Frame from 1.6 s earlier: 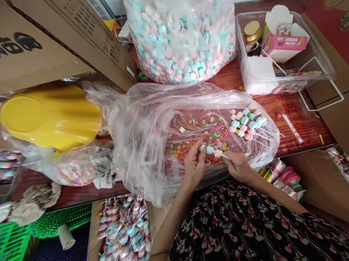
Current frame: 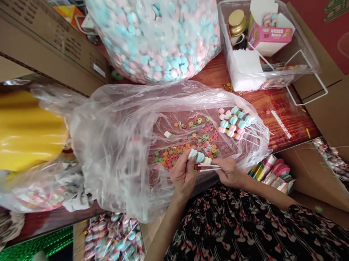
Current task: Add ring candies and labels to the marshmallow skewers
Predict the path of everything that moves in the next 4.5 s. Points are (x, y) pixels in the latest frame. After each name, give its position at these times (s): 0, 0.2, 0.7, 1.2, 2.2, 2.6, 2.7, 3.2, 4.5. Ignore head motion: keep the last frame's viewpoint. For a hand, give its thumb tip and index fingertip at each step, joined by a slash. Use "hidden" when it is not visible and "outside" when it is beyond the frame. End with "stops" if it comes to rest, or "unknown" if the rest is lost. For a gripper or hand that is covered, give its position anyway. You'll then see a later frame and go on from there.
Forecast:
white and blue marshmallow skewer: (201, 157) (202, 155) (205, 148) (246, 112) (250, 108) (240, 113) (239, 112) (242, 113) hidden
bunch of white sticks: (210, 168) (218, 165) (218, 158) (263, 127) (278, 113) (254, 126) (251, 122) (239, 139) (217, 166)
translucent plastic bag with ring candies: (172, 145) (172, 145) (172, 145) (169, 141) (165, 135) (167, 140) stops
left hand: (194, 160)/(191, 150) (195, 160)/(194, 150) (199, 154)/(195, 143) unknown
right hand: (216, 167)/(207, 167) (219, 163)/(212, 164) (223, 158)/(215, 157) (264, 129)/(258, 126) (261, 120)/(259, 119) (255, 123)/(249, 122) (257, 125)/(249, 122) (251, 135)/(243, 131) (221, 155)/(214, 153)

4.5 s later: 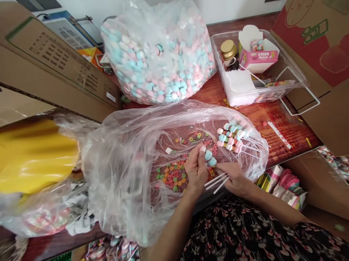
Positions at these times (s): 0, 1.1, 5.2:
pink and blue marshmallow skewer: (209, 156) (183, 168) hidden
left hand: (205, 154)/(204, 146) (175, 160)/(177, 157) (12, 254)/outside
right hand: (220, 170)/(213, 168) (222, 127)/(220, 112) unknown

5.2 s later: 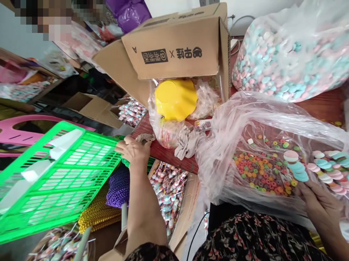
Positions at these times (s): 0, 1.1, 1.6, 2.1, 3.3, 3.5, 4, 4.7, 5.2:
pink and blue marshmallow skewer: hidden (296, 165) (300, 169) (314, 173) (292, 177) (292, 177) (286, 177) (285, 178) (284, 180)
green plastic basket: (57, 181) (168, 183) stops
translucent plastic bag with ring candies: (270, 156) (270, 156) (261, 155) (257, 153) (264, 152) stops
left hand: (152, 141)/(135, 137) (241, 166)/(246, 164) (223, 151)/(219, 148) (220, 158)/(220, 154) (250, 175)/(253, 174) (252, 178)/(255, 174) (256, 176)/(254, 175) (257, 177)/(255, 180) (259, 178)/(258, 175)

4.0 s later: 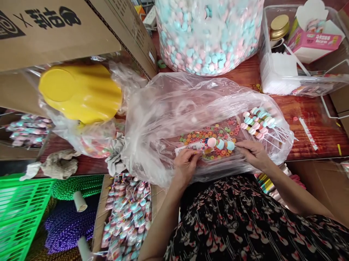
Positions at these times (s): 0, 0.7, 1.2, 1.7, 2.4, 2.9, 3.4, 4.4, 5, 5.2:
pink and blue marshmallow skewer: (221, 144) (220, 146) (221, 147) (221, 150) (219, 152) (215, 153) (217, 150) (213, 144) (216, 151) (213, 146)
left hand: (200, 153)/(200, 153) (200, 154)/(201, 157) (203, 154)/(204, 152) (208, 158)/(210, 154) (214, 160)/(217, 139) (217, 159)/(212, 133) (220, 169)/(216, 159) (214, 153)/(206, 151) (224, 166)/(218, 157) (219, 158)/(211, 150)
right hand: (238, 149)/(232, 147) (237, 150)/(231, 148) (243, 148)/(234, 148) (242, 148)/(236, 151) (239, 147)/(239, 151) (232, 152)/(233, 153) (237, 145)/(235, 147) (233, 141)/(233, 143) (233, 149)/(231, 148) (233, 143)/(231, 145)

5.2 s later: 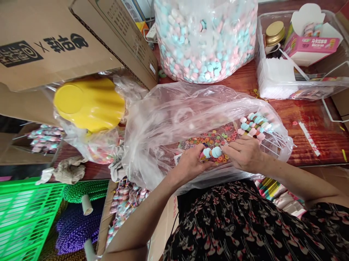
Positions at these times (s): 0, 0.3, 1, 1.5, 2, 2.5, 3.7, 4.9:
pink and blue marshmallow skewer: (208, 153) (207, 158) (210, 156) (213, 157) (214, 158) (215, 160) (207, 145) (219, 145)
single clear printed wrapper: hidden hidden hidden hidden hidden hidden (188, 147) (207, 159)
left hand: (215, 164)/(207, 157) (216, 170)/(210, 161) (207, 161)/(210, 152) (210, 171)/(214, 153) (209, 175)/(216, 153) (213, 172)/(219, 151) (213, 157)/(214, 156) (209, 155)/(206, 155)
right hand: (227, 151)/(226, 153) (222, 153)/(224, 156) (225, 150)/(224, 151) (229, 148)/(227, 150) (230, 148)/(227, 151) (230, 153)/(228, 155) (207, 156)/(209, 158) (214, 160)/(210, 156)

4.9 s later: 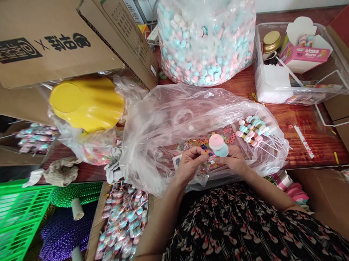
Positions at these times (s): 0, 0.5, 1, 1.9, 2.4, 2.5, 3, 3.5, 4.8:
pink and blue marshmallow skewer: (219, 147) (212, 146) (203, 159) (201, 163) (198, 163) (200, 163) (198, 162) (210, 161) (222, 149)
single clear printed wrapper: (207, 161) (201, 154) (166, 130) (202, 149) (186, 137) (193, 140) (189, 144) (183, 143) (199, 151)
left hand: (209, 157)/(206, 156) (208, 160)/(212, 157) (163, 138)/(163, 138) (198, 150)/(201, 154) (182, 142)/(185, 144) (188, 142)/(190, 144) (187, 146)/(191, 150) (180, 148)/(178, 148) (200, 155)/(196, 158)
right hand: (214, 161)/(210, 158) (214, 159)/(211, 157) (219, 159)/(214, 159) (217, 160)/(217, 165) (215, 164)/(214, 167) (217, 162)/(214, 166) (214, 165)/(211, 166) (229, 161)/(220, 160) (248, 148)/(241, 148)

